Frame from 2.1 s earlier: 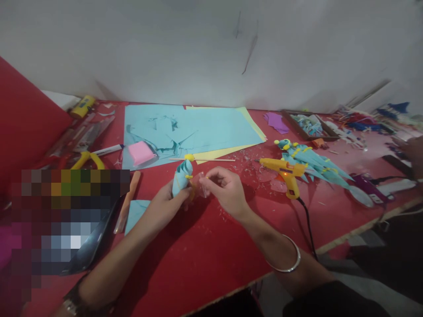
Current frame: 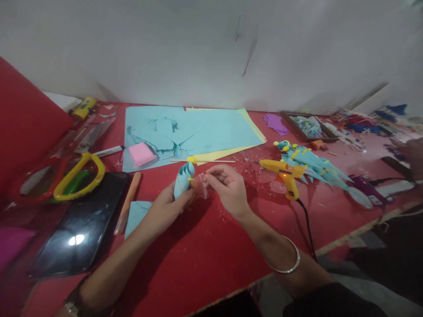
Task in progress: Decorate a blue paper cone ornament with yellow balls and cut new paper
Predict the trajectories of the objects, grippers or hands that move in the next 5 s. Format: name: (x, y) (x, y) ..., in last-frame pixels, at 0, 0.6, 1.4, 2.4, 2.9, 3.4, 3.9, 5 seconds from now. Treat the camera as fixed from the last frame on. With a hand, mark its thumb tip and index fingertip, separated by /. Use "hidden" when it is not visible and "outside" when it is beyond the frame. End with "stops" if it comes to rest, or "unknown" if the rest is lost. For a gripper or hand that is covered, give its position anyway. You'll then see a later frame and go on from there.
blue paper cone ornament: (184, 179) (184, 179) (187, 179) (190, 182) (187, 180) (169, 171) (172, 169) (176, 169)
clear packet of yellow clay: (197, 189) (197, 189) (197, 189) (197, 189) (197, 189) (190, 189) (186, 191) (186, 195)
left hand: (194, 189)/(188, 199) (194, 190)/(188, 198) (195, 190)/(196, 187) (199, 190)/(201, 181) (195, 190)/(195, 185) (183, 180)/(180, 185) (184, 179)/(180, 185) (187, 183)/(185, 188)
right hand: (207, 174)/(208, 174) (210, 171)/(204, 169) (203, 179)/(199, 179) (197, 183)/(195, 181) (212, 174)/(209, 172) (203, 183)/(200, 181) (195, 186)/(187, 183) (196, 189)/(191, 195)

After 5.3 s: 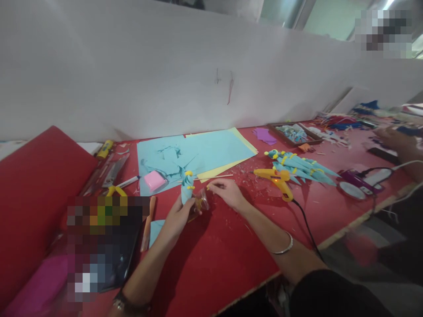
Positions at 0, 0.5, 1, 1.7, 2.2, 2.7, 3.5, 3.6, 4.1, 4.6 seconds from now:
blue paper cone ornament: (187, 188) (188, 189) (181, 188) (184, 194) (184, 192) (168, 188) (169, 190) (168, 189) (169, 188) (177, 187)
small yellow clay ball: (209, 187) (209, 185) hidden hidden (201, 201) (205, 188) (207, 193) hidden hidden hidden
left hand: (197, 198)/(196, 200) (197, 198)/(195, 202) (192, 194)/(191, 202) (198, 197)/(198, 202) (200, 200)/(200, 202) (188, 192)/(186, 200) (189, 192)/(186, 207) (189, 192)/(187, 203) (190, 194)/(189, 205) (195, 195)/(188, 214)
right hand: (209, 186)/(206, 188) (208, 187)/(208, 185) (201, 203)/(189, 199) (199, 202)/(197, 204) (198, 203)/(197, 205) (210, 187)/(205, 191) (206, 189)/(204, 191) (203, 194)/(202, 190) (203, 193)/(199, 192) (202, 192)/(205, 197)

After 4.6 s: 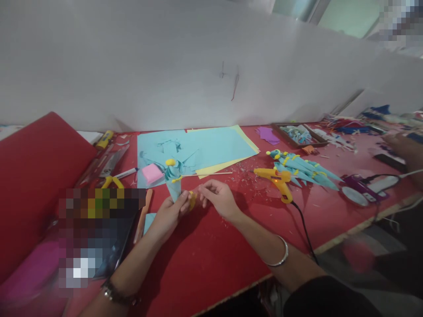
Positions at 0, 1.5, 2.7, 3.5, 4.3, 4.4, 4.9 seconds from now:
blue paper cone ornament: (173, 180) (179, 184) (206, 194) (202, 200) (190, 196) (188, 196) (187, 195)
clear packet of yellow clay: (192, 200) (192, 197) (181, 198) stops
left hand: (191, 190)/(182, 209) (195, 195)/(186, 216) (212, 231)/(203, 238) (205, 202)/(209, 210) (191, 194)/(198, 205) (188, 193)/(193, 205) (188, 191)/(192, 204)
right hand: (199, 188)/(201, 193) (200, 188)/(200, 187) (210, 179)/(204, 177) (203, 188)/(194, 184) (201, 207)/(190, 176) (200, 209)/(189, 177) (195, 204)/(187, 178)

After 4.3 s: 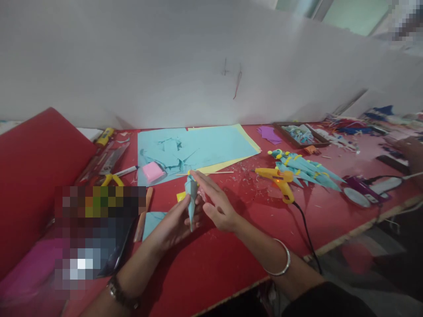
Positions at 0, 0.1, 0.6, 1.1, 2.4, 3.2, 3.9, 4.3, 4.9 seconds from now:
blue paper cone ornament: (191, 195) (189, 195) (188, 194) (185, 193) (180, 185) (193, 185) (197, 185) stops
small yellow clay ball: hidden hidden hidden hidden hidden hidden (204, 185) (203, 184) (194, 180)
left hand: (193, 193)/(199, 204) (189, 192)/(194, 204) (189, 190)/(193, 204) (187, 189)/(189, 205) (189, 191)/(192, 205) (193, 189)/(193, 210) (188, 187)/(191, 212) stops
right hand: (203, 207)/(191, 175) (202, 209)/(190, 176) (197, 204)/(189, 176) (197, 206)/(190, 175) (196, 197)/(191, 196) (208, 185)/(203, 179) (206, 187)/(202, 184) stops

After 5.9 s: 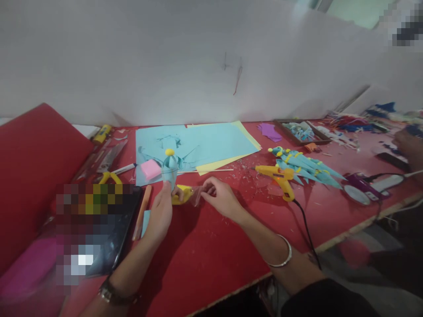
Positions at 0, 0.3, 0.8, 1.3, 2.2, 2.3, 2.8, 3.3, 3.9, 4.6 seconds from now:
blue paper cone ornament: (170, 172) (173, 172) (179, 173) (180, 173) (181, 174) (182, 173) (183, 172) (184, 172) (184, 173) (174, 174)
clear packet of yellow clay: (187, 194) (187, 195) (188, 196) (189, 196) (192, 198) stops
left hand: (172, 179)/(178, 201) (177, 180)/(189, 194) (180, 182)/(189, 194) (185, 180)/(194, 191) (182, 182)/(190, 190) (182, 182)/(190, 192) (185, 182)/(189, 195) (181, 182)/(179, 202) (182, 181)/(179, 203) (173, 181)/(174, 209)
right hand: (204, 194)/(204, 190) (198, 194)/(205, 192) (202, 195)/(196, 192) (199, 196)/(194, 197) (211, 174)/(208, 175) (207, 177)/(206, 177) (207, 178)/(203, 179) (207, 178)/(203, 182) (206, 179)/(201, 180) (202, 184)/(196, 193)

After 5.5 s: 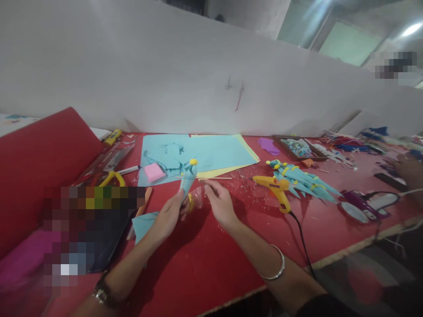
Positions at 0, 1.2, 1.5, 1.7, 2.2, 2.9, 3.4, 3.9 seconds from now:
blue paper cone ornament: (189, 178) (193, 193) (188, 190) (179, 184) (191, 195) (196, 199) (196, 198) (168, 180)
clear packet of yellow clay: (193, 201) (194, 202) (195, 203) (190, 203) (184, 202) (184, 202) (184, 202) (191, 202)
small yellow clay ball: hidden hidden hidden (200, 193) (202, 195) (199, 199) (199, 200) (171, 180)
left hand: (187, 189)/(184, 208) (196, 203)/(195, 209) (192, 199)/(192, 213) (186, 194)/(186, 205) (204, 211)/(201, 214) (206, 216)/(202, 220) (208, 219)/(203, 221) (187, 191)/(186, 200)
right hand: (206, 186)/(200, 182) (200, 189)/(194, 184) (204, 190)/(197, 183) (199, 195)/(195, 190) (203, 198)/(199, 192) (203, 200)/(197, 199) (201, 201)/(201, 201) (208, 192)/(203, 189)

